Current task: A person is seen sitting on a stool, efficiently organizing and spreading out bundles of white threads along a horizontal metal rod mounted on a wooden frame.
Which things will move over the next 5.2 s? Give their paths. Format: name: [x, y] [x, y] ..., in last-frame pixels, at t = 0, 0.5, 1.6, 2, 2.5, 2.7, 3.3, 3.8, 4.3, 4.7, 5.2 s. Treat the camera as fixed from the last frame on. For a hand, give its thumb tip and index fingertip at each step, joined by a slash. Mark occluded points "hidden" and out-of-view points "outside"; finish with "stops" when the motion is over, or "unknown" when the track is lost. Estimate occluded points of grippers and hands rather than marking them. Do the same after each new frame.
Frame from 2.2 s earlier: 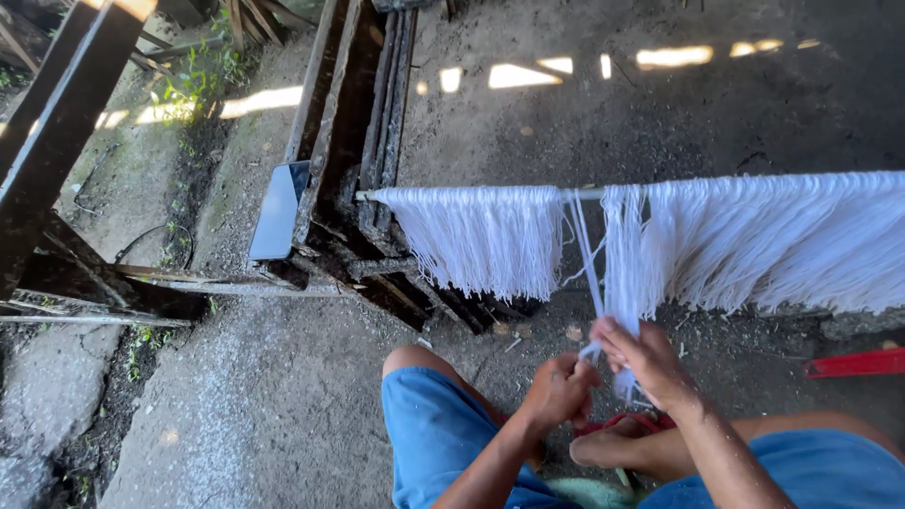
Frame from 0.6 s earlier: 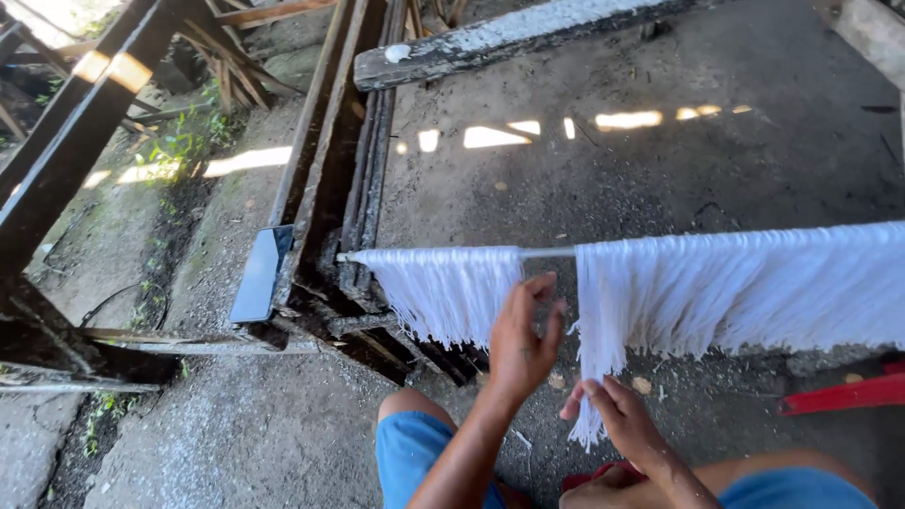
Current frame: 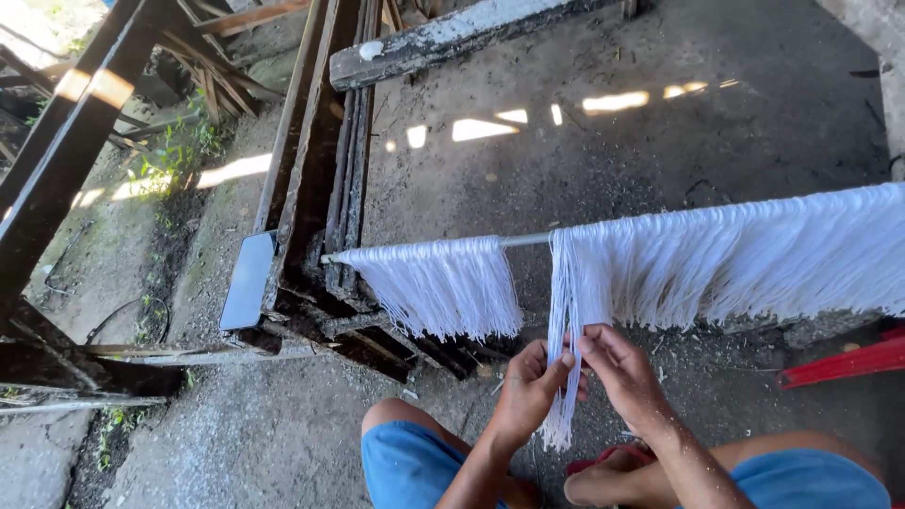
bundle of white threads: [564, 325] [556, 324] [549, 326] [551, 325] [551, 324] [555, 318] [552, 319] [546, 335] [551, 321] [552, 327] [560, 324]
left hand: [573, 355]/[574, 359] [567, 356]/[567, 358] [557, 369]/[553, 370] [565, 373]/[558, 376] [561, 361]/[557, 366] [568, 337]/[566, 353] [554, 332]/[556, 348] [570, 375]/[564, 394] [540, 348]/[547, 366] [555, 349]/[560, 351] [551, 358]/[550, 362]
right hand: [582, 345]/[572, 349] [591, 345]/[589, 351] [571, 354]/[573, 366] [568, 367]/[568, 377] [565, 355]/[564, 357] [563, 353]/[566, 354] [597, 342]/[598, 341] [594, 329]/[580, 333] [563, 344]/[563, 347] [546, 339]/[547, 341] [577, 336]/[582, 346]

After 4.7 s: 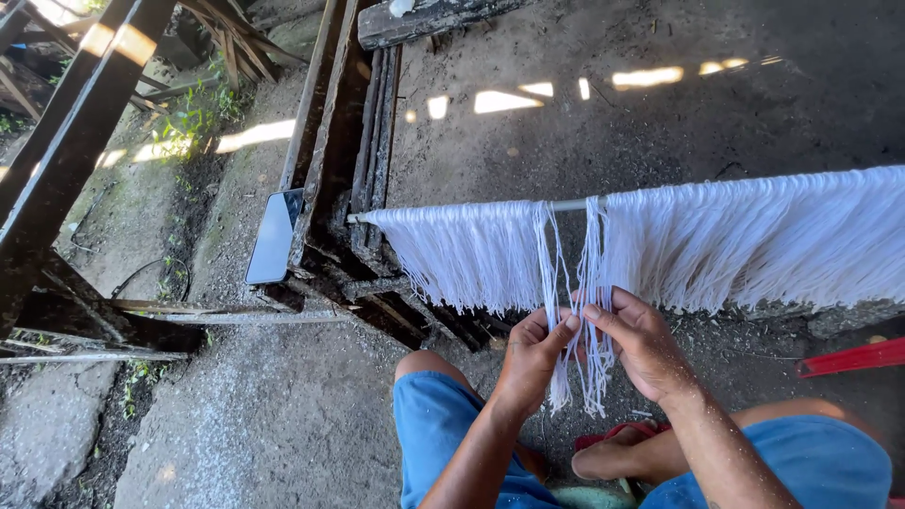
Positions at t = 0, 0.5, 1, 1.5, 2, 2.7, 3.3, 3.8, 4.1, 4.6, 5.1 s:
bundle of white threads: [580, 293] [586, 292] [576, 282] [577, 287] [573, 290] [605, 289] [611, 297] [522, 249] [524, 240] [527, 255] hidden
bundle of white threads: hidden hidden hidden hidden hidden hidden hidden hidden hidden [584, 251] [595, 282]
left hand: [581, 315]/[585, 318] [576, 325]/[574, 329] [546, 315]/[555, 331] [535, 319]/[530, 324] [579, 357]/[582, 369] [542, 324]/[547, 334] [603, 376]/[600, 383] [510, 220]/[509, 199] [514, 206]/[517, 190] [535, 216]/[515, 199] [563, 256]/[545, 223]
right hand: [574, 304]/[574, 307] [603, 305]/[607, 316] [570, 298]/[569, 301] [587, 304]/[583, 308] [566, 315]/[549, 315] [601, 309]/[598, 316] [607, 330]/[598, 338] [596, 327]/[595, 314] [533, 215]/[536, 205] [588, 214]/[577, 218] [582, 351]/[578, 386]

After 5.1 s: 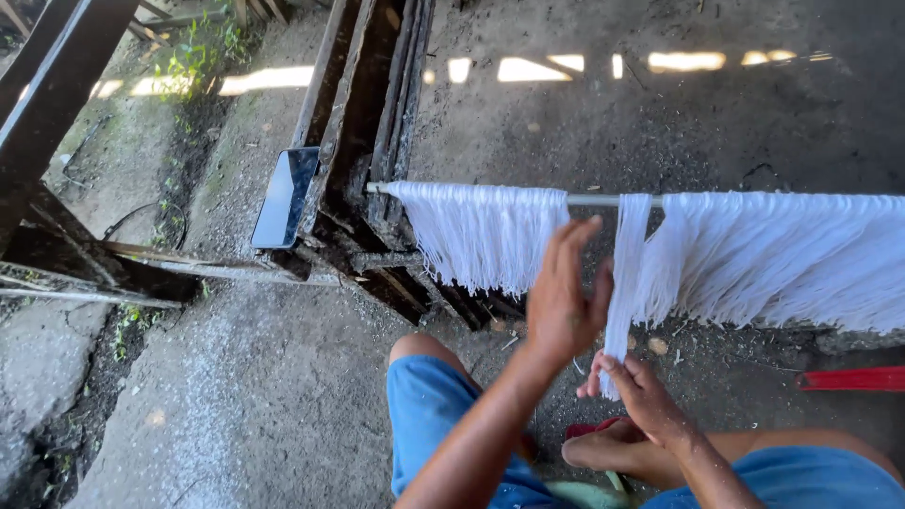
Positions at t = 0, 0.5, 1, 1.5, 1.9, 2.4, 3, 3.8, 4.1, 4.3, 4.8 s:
bundle of white threads: [624, 286] [618, 298] [601, 300] [602, 297] [612, 297] [604, 300] [627, 299] [624, 296] [623, 290] [641, 297] [554, 253]
left hand: [604, 260]/[588, 222] [626, 333]/[615, 332] [604, 340]/[598, 339] [598, 332]/[599, 339] [622, 333]/[608, 345] [607, 352]/[603, 352] [576, 327]/[576, 333] [590, 345]/[584, 348] [593, 377]/[601, 405] [610, 405]/[602, 425] [556, 204]/[562, 181]
right hand: [602, 357]/[592, 392] [638, 320]/[627, 312] [653, 319]/[643, 319] [635, 318]/[629, 309] [613, 320]/[614, 327] [636, 320]/[621, 315] [622, 316]/[622, 318] [605, 317]/[608, 330] [615, 319]/[593, 316] [641, 336]/[624, 355] [598, 290]/[599, 272]

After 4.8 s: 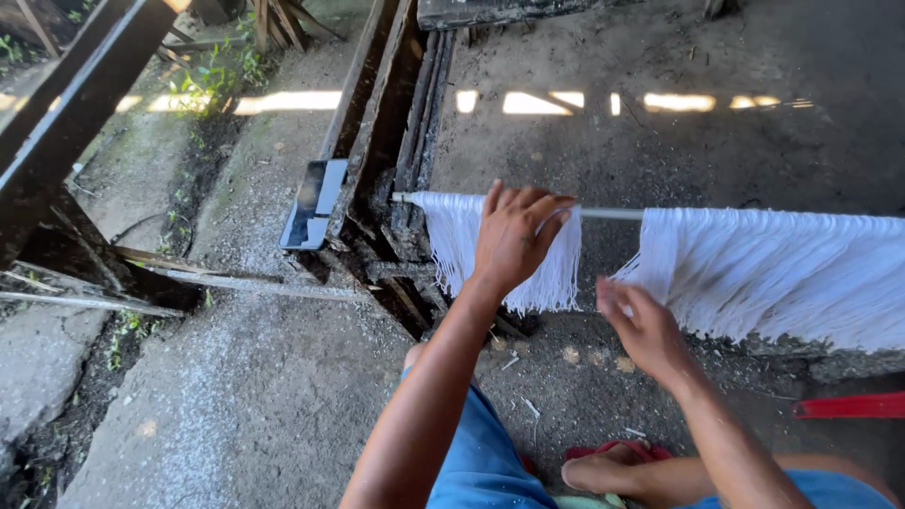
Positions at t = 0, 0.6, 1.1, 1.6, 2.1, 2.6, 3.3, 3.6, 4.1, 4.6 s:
bundle of white threads: hidden [635, 279] [626, 304] [620, 314] [616, 312] [613, 312] [607, 305] [615, 310] stops
left hand: [566, 216]/[572, 196] [579, 222]/[567, 206] [630, 299]/[628, 294] [624, 350]/[622, 356] [618, 355]/[612, 365] [626, 349]/[615, 364] [630, 341]/[616, 331] [628, 344]/[621, 344] [647, 350]/[634, 358] [640, 339]/[625, 357]
right hand: [602, 301]/[603, 286] [650, 228]/[633, 227] [607, 370]/[585, 394] [627, 340]/[625, 346] [620, 345]/[616, 355] [619, 338]/[616, 344] [616, 376]/[605, 388] [627, 412]/[628, 426] [627, 334]/[626, 342] [623, 334]/[617, 345]

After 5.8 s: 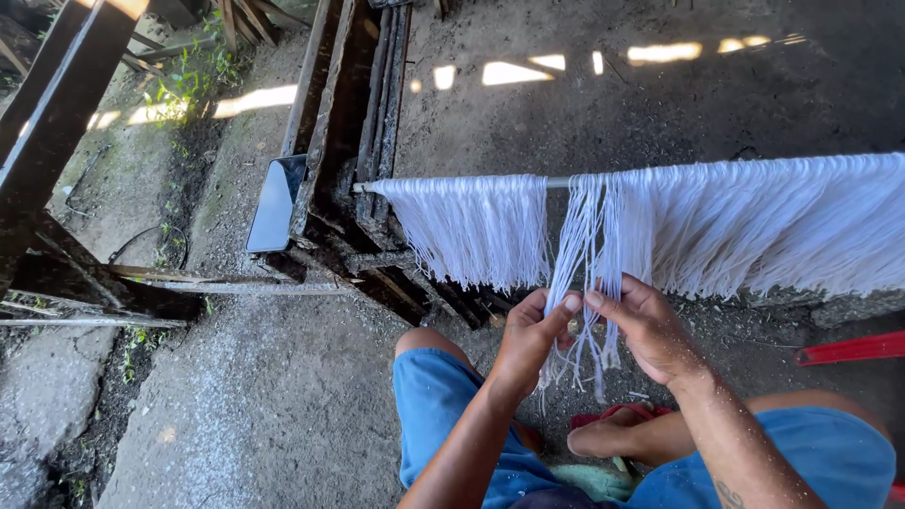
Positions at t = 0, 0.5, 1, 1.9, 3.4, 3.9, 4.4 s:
bundle of white threads: [585, 273] [594, 265] [600, 256] [595, 264] [587, 268] [591, 269] [589, 257]
left hand: [575, 299]/[576, 303] [590, 281]/[581, 307] [584, 278]/[580, 293] [569, 329]/[581, 335] [570, 305]/[567, 312] [582, 306]/[577, 318] [596, 278]/[592, 289]
right hand: [586, 295]/[585, 295] [591, 297]/[592, 304] [597, 274]/[591, 276] [621, 304]/[601, 300] [578, 299]/[579, 300] [587, 301]/[587, 301] [592, 282]/[586, 280]

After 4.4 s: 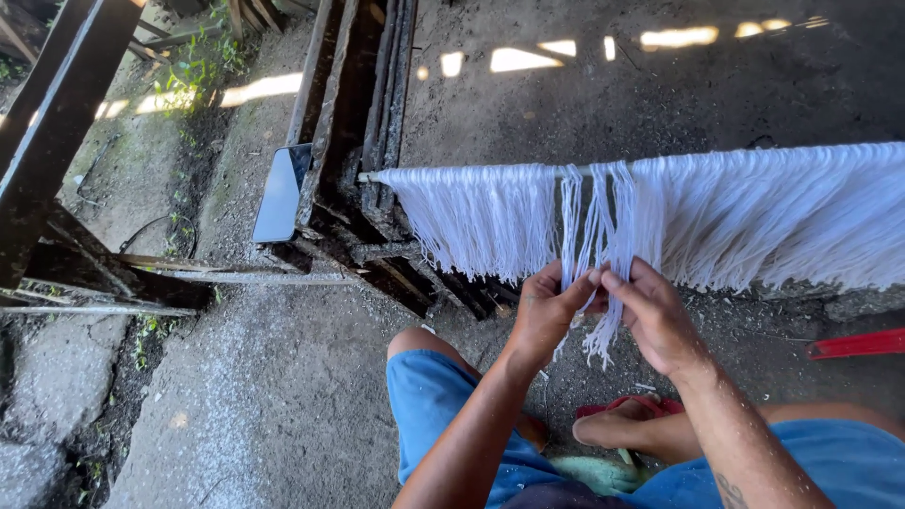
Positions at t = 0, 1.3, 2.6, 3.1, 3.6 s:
bundle of white threads: [598, 254] [619, 266] [634, 238] [618, 237] [618, 237]
left hand: [604, 272]/[600, 284] [583, 306]/[587, 321] [298, 253]/[267, 176] [320, 230]/[282, 172] [322, 263]/[235, 173]
right hand: [601, 277]/[594, 275] [588, 285]/[584, 279] [637, 294]/[633, 313] unknown

